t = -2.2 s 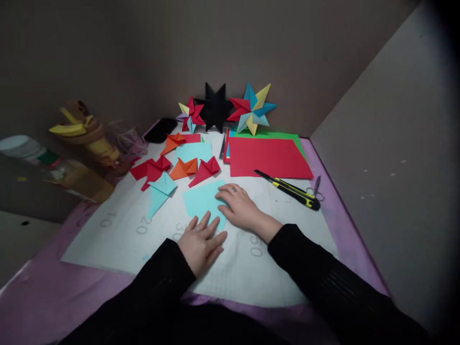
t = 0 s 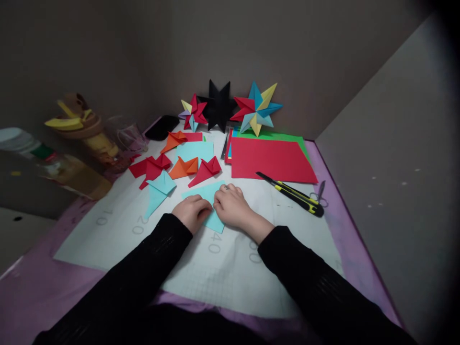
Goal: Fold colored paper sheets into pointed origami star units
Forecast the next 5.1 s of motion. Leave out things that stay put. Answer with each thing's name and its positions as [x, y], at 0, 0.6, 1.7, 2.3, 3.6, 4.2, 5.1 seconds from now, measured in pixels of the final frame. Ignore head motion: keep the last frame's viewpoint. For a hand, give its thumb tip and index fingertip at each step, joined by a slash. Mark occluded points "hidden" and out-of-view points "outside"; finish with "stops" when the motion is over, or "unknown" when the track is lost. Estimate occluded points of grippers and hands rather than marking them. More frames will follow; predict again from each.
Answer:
light blue origami paper sheet: [208, 201] [208, 203] [209, 201] [208, 202] [213, 201] [218, 198] [218, 197]
left hand: [208, 209]/[211, 210] [214, 220]/[214, 216] [216, 224]/[215, 212] [191, 213]/[194, 196] [199, 233]/[195, 202] [220, 243]/[222, 216] [215, 218]/[219, 204]
right hand: [216, 202]/[217, 204] [226, 219]/[217, 221] [228, 225]/[221, 220] [226, 242]/[218, 240] [229, 231]/[218, 231] [236, 231]/[225, 236] [234, 224]/[222, 224]

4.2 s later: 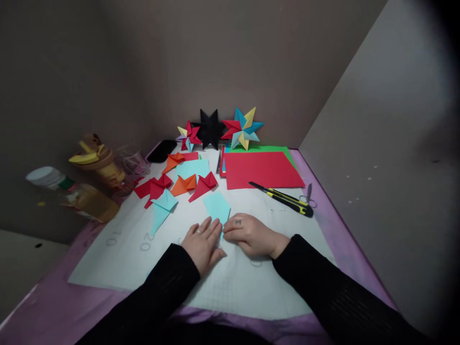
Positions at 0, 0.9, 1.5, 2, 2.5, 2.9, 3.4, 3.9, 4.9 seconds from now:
left hand: [223, 251]/[223, 226] [216, 228]/[220, 215] [225, 255]/[227, 235] [224, 257]/[228, 246] [211, 220]/[212, 211] [224, 224]/[210, 204] [227, 241]/[209, 203] [232, 276]/[232, 242] [205, 208]/[202, 197]
right hand: [236, 238]/[226, 243] [234, 232]/[223, 233] [240, 214]/[228, 207] [238, 217]/[228, 208] [234, 224]/[224, 224] [238, 217]/[229, 214] [233, 228]/[221, 225] [239, 216]/[228, 205] [230, 224]/[217, 208]

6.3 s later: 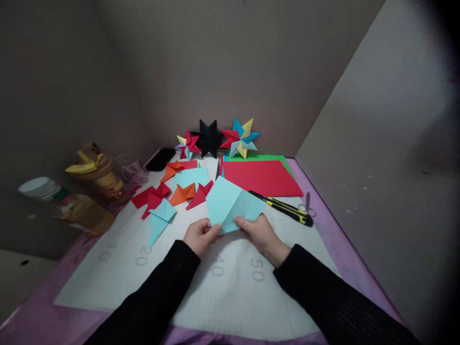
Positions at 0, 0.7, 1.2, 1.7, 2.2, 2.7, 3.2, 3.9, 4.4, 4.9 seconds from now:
light blue origami paper sheet: [231, 205] [221, 221] [220, 222] [220, 225] [219, 226] [218, 222] stops
left hand: [223, 226]/[218, 231] [210, 225]/[198, 202] [207, 227]/[205, 209] [219, 263]/[226, 247] [215, 261]/[221, 261] [222, 261]/[226, 236] [221, 247]/[223, 225] [216, 241]/[228, 235] [216, 238]/[220, 235] [215, 235]/[223, 231]
right hand: [236, 218]/[236, 211] [240, 226]/[237, 198] [235, 230]/[222, 223] [239, 234]/[224, 231] [237, 233]/[233, 235] [233, 223]/[232, 226] [229, 218]/[230, 218] [226, 214]/[227, 216] stops

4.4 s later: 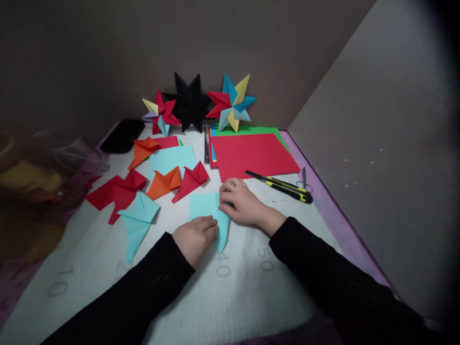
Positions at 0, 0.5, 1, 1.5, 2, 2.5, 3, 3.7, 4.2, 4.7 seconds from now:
left hand: [215, 233]/[218, 228] [212, 229]/[221, 223] [212, 232]/[223, 225] [213, 233]/[220, 227] [215, 233]/[219, 231] [213, 234]/[217, 230] [206, 226]/[213, 221] [215, 233]/[221, 221] [213, 230]/[221, 219] [211, 234]/[225, 225]
right hand: [221, 205]/[223, 207] [219, 204]/[222, 208] [217, 203]/[220, 206] [217, 202]/[218, 205] [218, 201]/[219, 203] [219, 200]/[219, 202] [229, 200]/[222, 201] [236, 238]/[217, 238] [241, 244]/[221, 244] [240, 246]/[221, 245]

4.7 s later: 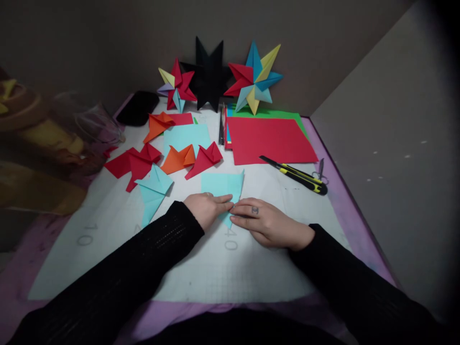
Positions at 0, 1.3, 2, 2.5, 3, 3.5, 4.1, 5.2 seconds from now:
right hand: [248, 225]/[231, 221] [252, 222]/[233, 219] [233, 186]/[231, 183] [230, 183]/[229, 185] [229, 183]/[228, 185] [228, 183]/[227, 185] [245, 178]/[233, 180] [254, 181]/[239, 170]

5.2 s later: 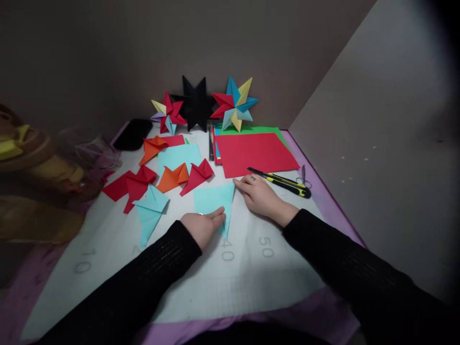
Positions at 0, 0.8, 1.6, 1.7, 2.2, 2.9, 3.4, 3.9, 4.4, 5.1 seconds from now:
right hand: [244, 193]/[230, 183] [245, 198]/[232, 187] [239, 235]/[227, 239] [237, 241]/[227, 245] [244, 230]/[228, 228] [243, 230]/[228, 231] [246, 219]/[229, 217] [247, 190]/[235, 181] [240, 229]/[228, 239] [237, 239]/[221, 242]

